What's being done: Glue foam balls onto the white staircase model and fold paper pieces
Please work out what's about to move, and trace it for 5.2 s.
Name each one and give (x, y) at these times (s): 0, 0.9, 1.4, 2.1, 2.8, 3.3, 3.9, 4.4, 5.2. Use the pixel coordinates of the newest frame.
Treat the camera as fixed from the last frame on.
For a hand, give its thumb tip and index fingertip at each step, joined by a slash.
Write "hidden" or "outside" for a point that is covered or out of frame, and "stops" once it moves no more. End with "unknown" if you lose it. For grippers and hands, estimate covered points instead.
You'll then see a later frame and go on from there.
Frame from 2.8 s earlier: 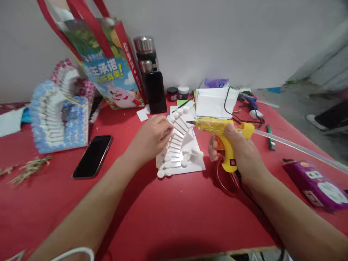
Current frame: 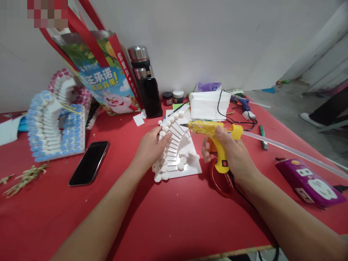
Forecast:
yellow hot glue gun: (215, 136) (223, 127) (227, 125) (217, 135) (208, 145) (207, 145) (206, 145) (206, 143) (217, 133)
white foam ball: (181, 167) (181, 167) (179, 157) (177, 140) (168, 139) (169, 139) (168, 139) (166, 137) (170, 128)
left hand: (171, 134)/(168, 132) (164, 125)/(166, 124) (180, 167)/(181, 171) (179, 140)/(179, 134) (168, 141)/(168, 134) (170, 142)/(169, 135) (170, 140)/(168, 135) (167, 139)/(165, 134) (172, 130)/(174, 127)
right hand: (218, 125)/(208, 145) (229, 117)/(216, 132) (232, 116)/(218, 134) (220, 128)/(205, 138) (205, 142)/(203, 165) (203, 141)/(204, 168) (204, 142)/(205, 168) (204, 139)/(207, 164) (216, 128)/(212, 151)

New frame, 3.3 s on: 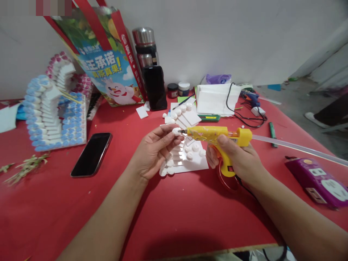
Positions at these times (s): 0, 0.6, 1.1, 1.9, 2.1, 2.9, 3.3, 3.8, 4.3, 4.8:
yellow hot glue gun: (219, 139) (218, 139) (218, 136) (232, 126) stops
white foam ball: (177, 132) (176, 131) (174, 129) (178, 120) hidden hidden hidden hidden (178, 124) (178, 124)
left hand: (178, 134)/(177, 128) (178, 133)/(175, 128) (176, 131)/(173, 126) (180, 122)/(181, 119) (179, 122)/(181, 121) (180, 121)/(182, 125) (178, 121)/(184, 126) (174, 121)/(183, 127) (176, 118)/(169, 118) (178, 125)/(169, 120)
right hand: (216, 135)/(214, 163) (217, 135)/(216, 163) (217, 132)/(217, 159) (232, 121)/(224, 146) (234, 119)/(223, 144) (235, 117)/(225, 141) (236, 117)/(225, 142) (236, 115)/(225, 141) (236, 117)/(225, 138) (233, 116)/(225, 139)

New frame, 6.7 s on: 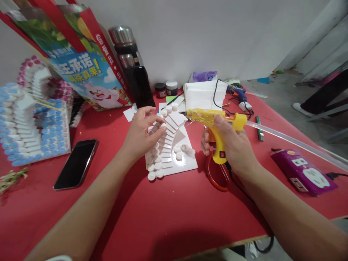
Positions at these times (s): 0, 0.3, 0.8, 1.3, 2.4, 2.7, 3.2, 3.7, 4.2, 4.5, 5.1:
yellow hot glue gun: (215, 123) (219, 119) (224, 117) (212, 129) (202, 140) (201, 140) (202, 138) (202, 137) (207, 133) (210, 126) (220, 120)
white foam ball: (191, 152) (191, 152) (178, 143) (164, 134) (159, 136) (160, 136) (159, 135) (160, 135) (156, 135) (153, 122) hidden
left hand: (165, 128)/(164, 125) (169, 129)/(171, 124) (190, 157)/(194, 159) (166, 136)/(167, 127) (163, 137)/(162, 130) (162, 138)/(162, 130) (161, 137)/(161, 130) (162, 138)/(161, 131) (158, 140)/(159, 134) (154, 125)/(157, 119) (166, 118)/(165, 119)
right hand: (215, 116)/(207, 139) (222, 111)/(212, 132) (228, 108)/(215, 132) (213, 121)/(197, 132) (200, 136)/(189, 156) (198, 135)/(191, 157) (198, 134)/(186, 149) (199, 132)/(199, 160) (205, 126)/(200, 148) (212, 118)/(203, 138) (221, 113)/(210, 133)

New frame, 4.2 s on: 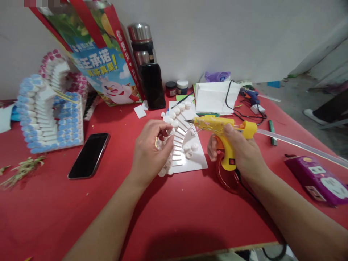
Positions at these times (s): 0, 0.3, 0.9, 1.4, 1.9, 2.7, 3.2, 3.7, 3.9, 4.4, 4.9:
yellow hot glue gun: (224, 132) (228, 126) (239, 120) (237, 121) (239, 120) (237, 120) (239, 120) (242, 118) (243, 118) stops
white foam ball: (171, 131) (170, 118) hidden hidden (179, 116) stops
left hand: (171, 137)/(174, 130) (169, 121)/(173, 115) (179, 115)/(178, 117) (181, 118)/(179, 120) (178, 118)/(179, 114) (176, 116)/(181, 115) (178, 115)/(180, 116) (162, 109)/(172, 106) (186, 138)/(196, 135) (199, 147)/(198, 146) (187, 155)/(188, 156)
right hand: (224, 125)/(215, 147) (231, 117)/(218, 137) (242, 112)/(227, 132) (240, 114)/(225, 133) (241, 113)/(225, 130) (241, 114)/(224, 130) (242, 113)/(225, 135) (245, 110)/(228, 126) (246, 108)/(230, 129) (250, 108)/(232, 128) (252, 107)/(232, 128)

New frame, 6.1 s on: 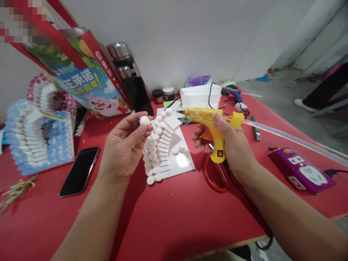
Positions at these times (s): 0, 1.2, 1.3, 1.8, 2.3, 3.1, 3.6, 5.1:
yellow hot glue gun: (213, 123) (207, 124) (208, 123) (211, 121) (211, 122) (209, 123) (207, 124) (195, 142)
white foam ball: (145, 122) hidden hidden (181, 165) stops
white foam ball: (176, 152) hidden hidden hidden hidden (166, 150) (173, 155) (155, 143)
left hand: (150, 125)/(145, 115) (179, 166)/(185, 167) (179, 166)/(182, 168) (169, 148)/(173, 153) (175, 150)/(178, 154) (168, 152)/(172, 149) (178, 161)/(176, 153) (156, 142)/(156, 140)
right hand: (213, 112)/(198, 125) (208, 117)/(199, 136) (209, 117)/(199, 133) (211, 112)/(202, 131) (211, 113)/(202, 132) (210, 115)/(199, 133) (208, 118)/(197, 132) (191, 139)/(194, 165)

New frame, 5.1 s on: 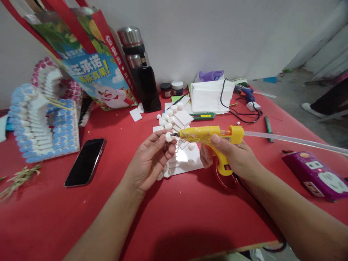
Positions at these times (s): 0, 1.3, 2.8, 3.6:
yellow hot glue gun: (213, 138) (213, 139) (238, 117) (238, 117)
white foam ball: (169, 137) (167, 136) hidden (175, 113)
left hand: (170, 136)/(169, 134) (169, 136)/(168, 134) (175, 116)/(177, 116) (176, 113)/(177, 113)
right hand: (210, 136)/(210, 163) (208, 134)/(213, 161) (239, 109)/(226, 135) (242, 107)/(228, 134)

